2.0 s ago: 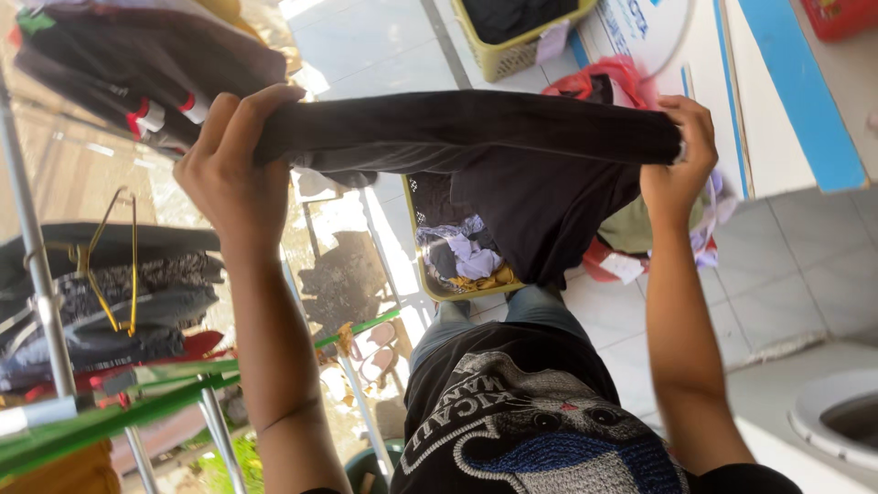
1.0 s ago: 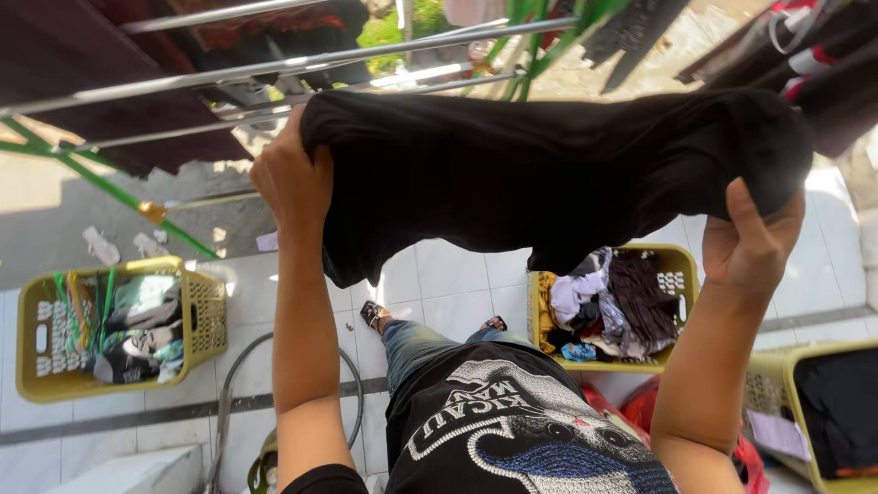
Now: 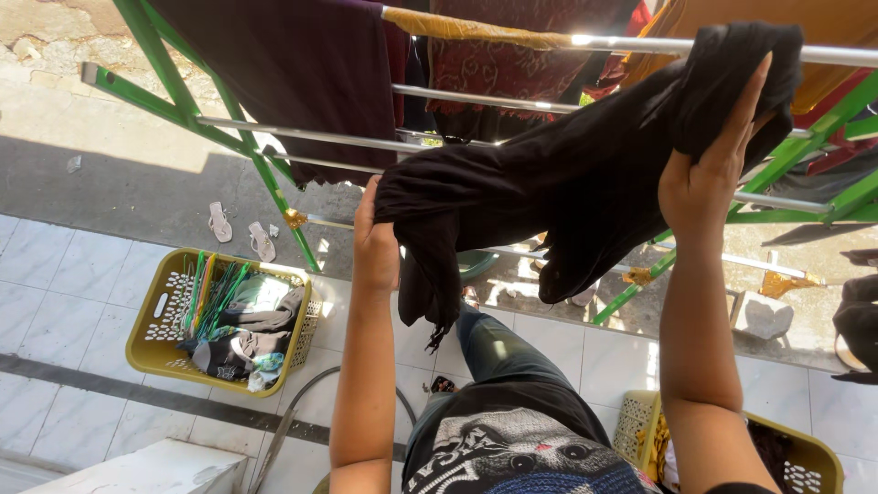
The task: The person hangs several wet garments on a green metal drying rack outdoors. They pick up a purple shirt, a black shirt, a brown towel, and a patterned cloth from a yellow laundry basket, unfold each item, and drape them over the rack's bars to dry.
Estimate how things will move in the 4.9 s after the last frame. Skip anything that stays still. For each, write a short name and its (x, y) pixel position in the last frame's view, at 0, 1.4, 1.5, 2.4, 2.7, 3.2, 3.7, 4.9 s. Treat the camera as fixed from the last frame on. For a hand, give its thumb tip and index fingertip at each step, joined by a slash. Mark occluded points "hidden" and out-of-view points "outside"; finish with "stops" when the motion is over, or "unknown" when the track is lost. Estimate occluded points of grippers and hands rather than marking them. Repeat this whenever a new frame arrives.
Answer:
black garment: (576, 178) (503, 59) (503, 68) (494, 59) (504, 77) (516, 53) (511, 83) (513, 116)
left hand: (395, 190)/(408, 185) (411, 25)/(409, 5) (423, 33)/(423, 12) (428, 24)/outside (426, 25)/(424, 17) outside (375, 6)/(386, 17) (475, 221)/(478, 221)
right hand: (695, 137)/(762, 81) outside outside outside (568, 65)/(586, 72) outside (675, 50)/(674, 53) (467, 226)/(474, 214)

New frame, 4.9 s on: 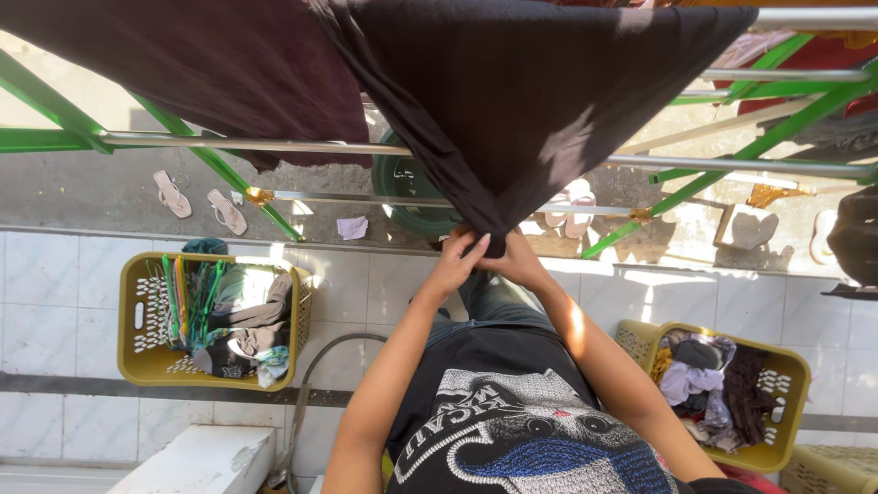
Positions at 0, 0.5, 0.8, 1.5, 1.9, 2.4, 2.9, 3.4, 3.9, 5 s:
black garment: (521, 96) (533, 146) (545, 133) (527, 67) (527, 64) (529, 76) (487, 73) (488, 81) (566, 172) (566, 172)
left hand: (486, 241)/(487, 233) (468, 274)/(463, 238) (460, 228)/(476, 170) (428, 106)/(381, 68) (388, 44)/(329, 12) (366, 12)/(347, 54) outside/(256, 39) outside (336, 31)/outside (802, 447)/(849, 417)
right hand: (478, 251)/(482, 228) (561, 257)/(559, 236) (567, 238)/(612, 207) (610, 139)/(632, 116) (666, 61)/(705, 44) (751, 23)/(740, 38) (724, 28)/(720, 37) (717, 40)/(720, 40) (619, 100)/(630, 81) (809, 466)/(847, 482)

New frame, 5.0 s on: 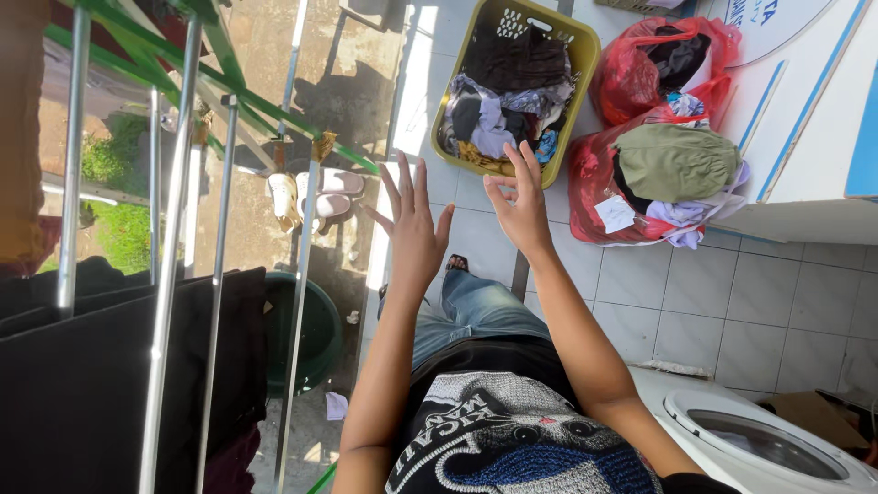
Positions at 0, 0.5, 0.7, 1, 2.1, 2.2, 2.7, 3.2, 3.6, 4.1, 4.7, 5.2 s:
brown fringed cloth: (519, 62) (519, 62) (519, 62) (519, 62) outside outside outside (677, 34) (780, 43) (622, 19) outside (594, 18)
left hand: (453, 205)/(419, 159) (509, 100)/(500, 55) (508, 79)/(503, 37) (499, 60)/(490, 28) (585, 27)/outside (605, 3)/outside outside (579, 74)/outside outside outside outside outside
right hand: (487, 179)/(506, 142) (539, 100)/(555, 79) (536, 89)/(551, 64) (519, 46)/(523, 47) outside outside outside outside outside outside outside (806, 22)/outside

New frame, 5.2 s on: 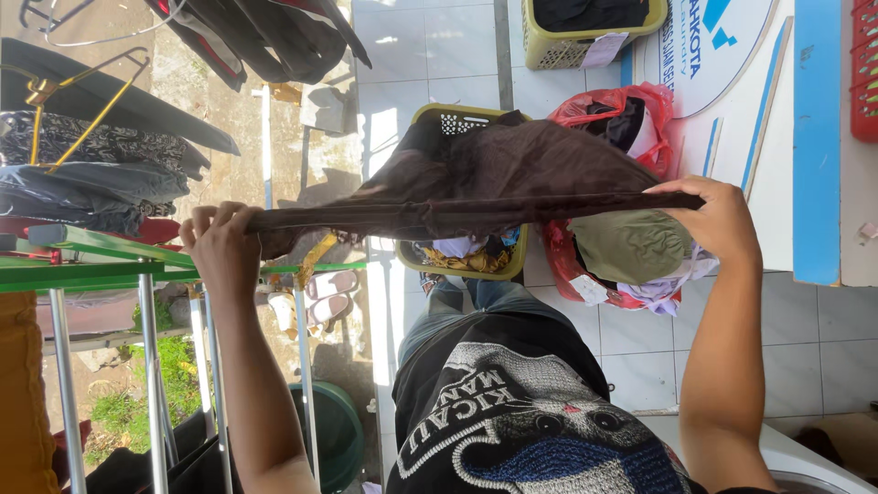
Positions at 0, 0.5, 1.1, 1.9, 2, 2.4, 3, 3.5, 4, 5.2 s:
brown fringed cloth: (487, 185) (484, 193) (528, 194) (514, 195) (509, 190) (532, 181) (504, 193) (493, 176) (488, 171) (542, 188)
left hand: (256, 214)/(261, 210) (224, 213)/(188, 166) (385, 145)/(379, 116) (319, 117)/(323, 113) (330, 128)/(328, 108) (263, 62)/(271, 42) (536, 168)/(527, 172) (555, 183)/(563, 171) (565, 196)/(578, 173) (419, 169)/(438, 128)
right hand: (657, 208)/(656, 184) (732, 242)/(744, 225) (687, 188)/(695, 182) (723, 253)/(735, 250) (710, 260)/(737, 243) (788, 288)/(809, 278) (557, 196)/(558, 181) (579, 176)/(595, 152) (582, 190)/(601, 186) (698, 191)/(721, 171)

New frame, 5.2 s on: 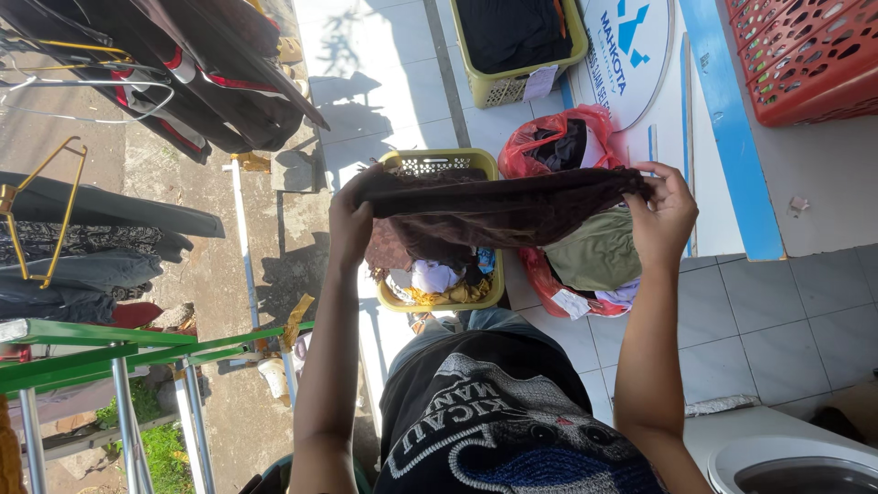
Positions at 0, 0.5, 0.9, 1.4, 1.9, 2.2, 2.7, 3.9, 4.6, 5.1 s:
brown fringed cloth: (487, 209) (509, 211) (558, 229) (574, 248) (581, 247) (588, 240) (591, 243) (616, 330) (587, 397) (550, 464)
left hand: (372, 209)/(384, 170) (399, 197)/(398, 184) (479, 180)/(476, 162) (519, 188)/(515, 181) (534, 145)/(538, 137) (530, 131)/(549, 137) (525, 135)/(551, 124) (564, 218)/(563, 214) (521, 313)/(523, 306) (468, 426)/(480, 413)
right hand: (625, 190)/(640, 169) (641, 213)/(652, 205) (711, 286)/(724, 286) (701, 331)/(711, 336) (721, 347)/(731, 345) (737, 339)/(750, 333) (760, 334)/(768, 334) (763, 453)/(787, 453) outside outside

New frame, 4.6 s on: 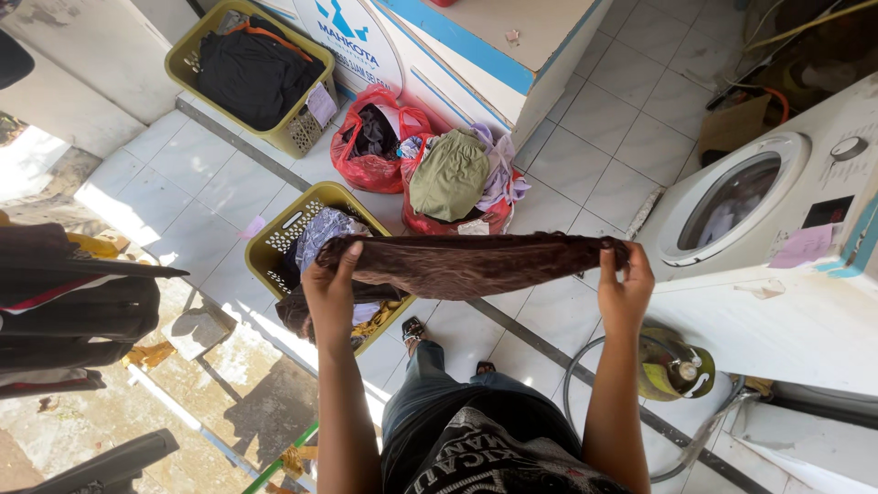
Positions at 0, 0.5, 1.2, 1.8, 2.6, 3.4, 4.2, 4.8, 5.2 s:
brown fringed cloth: (460, 265) (481, 335) (402, 334) (138, 195) (248, 242) (136, 290) (214, 282) (218, 295) (225, 297)
left hand: (356, 248)/(359, 244) (389, 361)/(395, 345) (261, 378)/(268, 359) outside (197, 211)/(211, 172) outside (185, 282)/(188, 245) (134, 280)/(122, 258) (147, 299)/(138, 273)
right hand: (605, 244)/(609, 244) (625, 278)/(626, 273) (503, 237)/(502, 229) (322, 94)/(316, 81) (280, 236)/(289, 215) (357, 210)/(359, 207) (265, 281)/(264, 261) (303, 290)/(293, 277) (319, 297)/(293, 273)

